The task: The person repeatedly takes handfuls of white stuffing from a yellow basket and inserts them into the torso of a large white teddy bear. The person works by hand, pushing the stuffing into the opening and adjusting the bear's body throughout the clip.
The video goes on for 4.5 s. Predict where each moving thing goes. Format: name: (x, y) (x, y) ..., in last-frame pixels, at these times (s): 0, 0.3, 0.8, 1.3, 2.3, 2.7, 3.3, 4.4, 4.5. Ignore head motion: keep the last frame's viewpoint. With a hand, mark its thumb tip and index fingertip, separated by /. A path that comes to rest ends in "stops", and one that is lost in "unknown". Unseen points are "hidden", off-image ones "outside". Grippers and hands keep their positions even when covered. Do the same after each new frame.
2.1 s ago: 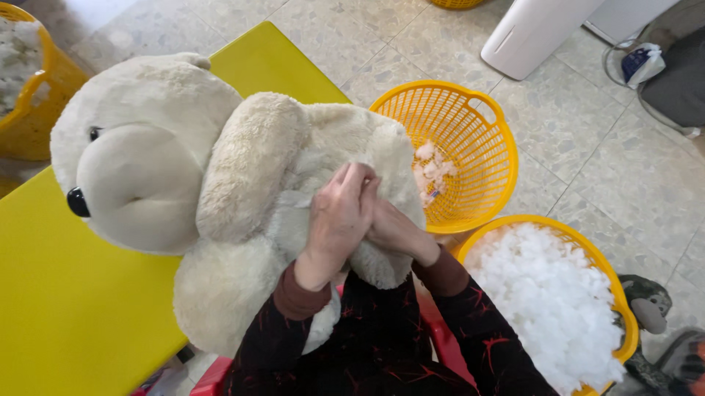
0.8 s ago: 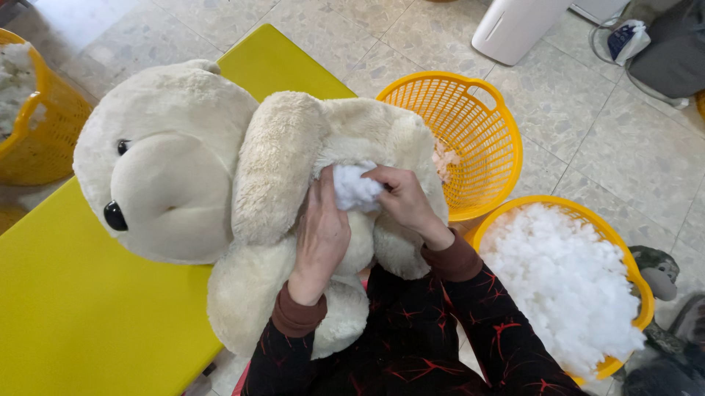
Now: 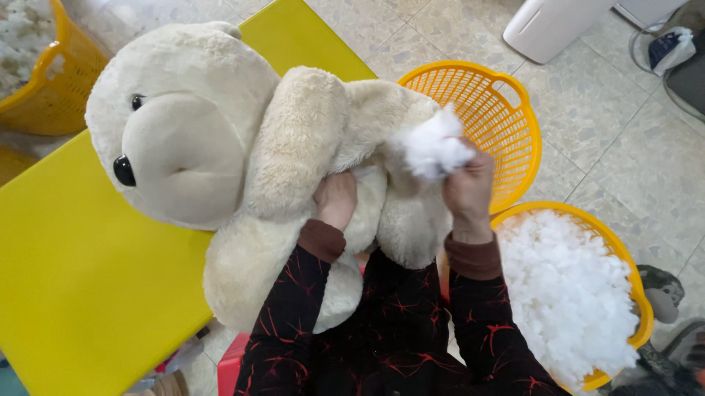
clump of white stuffing: (434, 144) (494, 143) (485, 153) (510, 169) (455, 152) (483, 169) (480, 168) (540, 144) (530, 133)
left hand: (346, 180)/(341, 177) (363, 201)/(347, 170) (487, 154)/(484, 133) (488, 166)/(488, 152) (459, 147)/(460, 144) (490, 164)/(480, 158) (476, 161)/(463, 151) (536, 130)/(536, 122) (531, 132)/(532, 113)
right hand: (441, 151)/(437, 145) (497, 157)/(508, 142) (500, 181)/(520, 149) (579, 155)/(579, 158) (547, 140)/(547, 139) (494, 166)/(497, 160) (510, 166)/(511, 149) (505, 186)/(510, 178) (509, 187)/(513, 178)

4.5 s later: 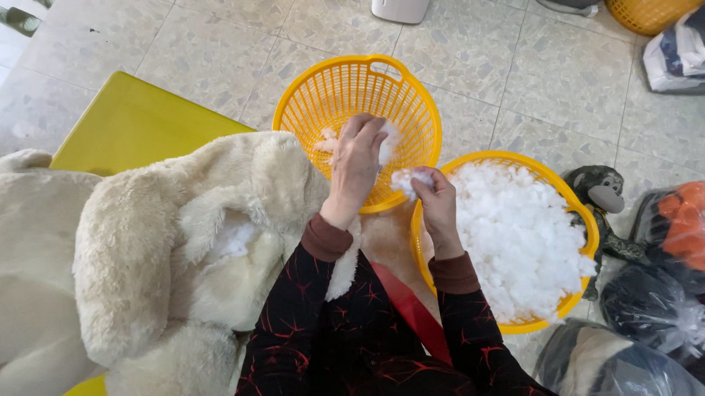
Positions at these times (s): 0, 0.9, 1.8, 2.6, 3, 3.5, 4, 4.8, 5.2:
large white teddy bear: (130, 286) (130, 286) (131, 304) (129, 290) stops
clump of white stuffing: hidden hidden hidden (298, 201) (369, 172) (344, 166) (384, 169) (423, 167) (418, 158)
left hand: (386, 141)/(379, 122) (357, 196)/(342, 155) (195, 296)/(184, 255) (295, 185)/(293, 170) (372, 152)/(371, 147) (335, 147)/(341, 144) (385, 179)/(369, 153) (396, 155)/(390, 138) (393, 148)/(393, 143)
right hand: (413, 182)/(413, 171) (408, 166)/(429, 131) (229, 256)/(218, 244) (313, 215)/(312, 189) (397, 144)/(401, 148) (413, 126)/(430, 109) (401, 184)/(405, 162) (433, 161)/(435, 161) (426, 159)/(428, 157)

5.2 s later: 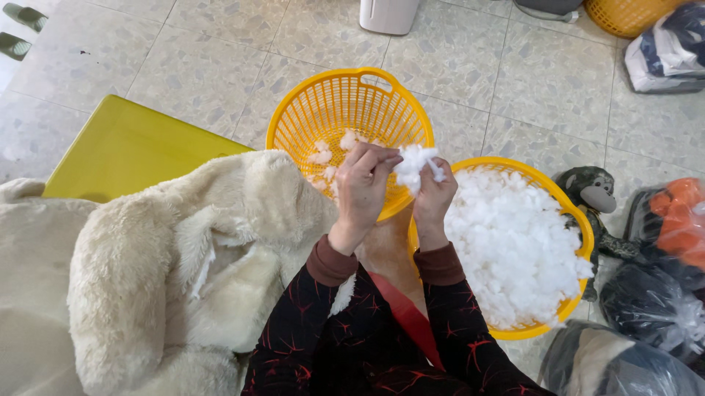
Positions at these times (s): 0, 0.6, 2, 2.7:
clump of white stuffing: (416, 166) (410, 177) (408, 186) (355, 180)
left hand: (391, 158)/(392, 154) (403, 183)/(397, 165) (392, 177)/(364, 144) (358, 188)/(350, 174)
right hand: (425, 166)/(426, 164) (416, 176)/(418, 176) (417, 175)/(414, 175) (396, 193)/(404, 181)

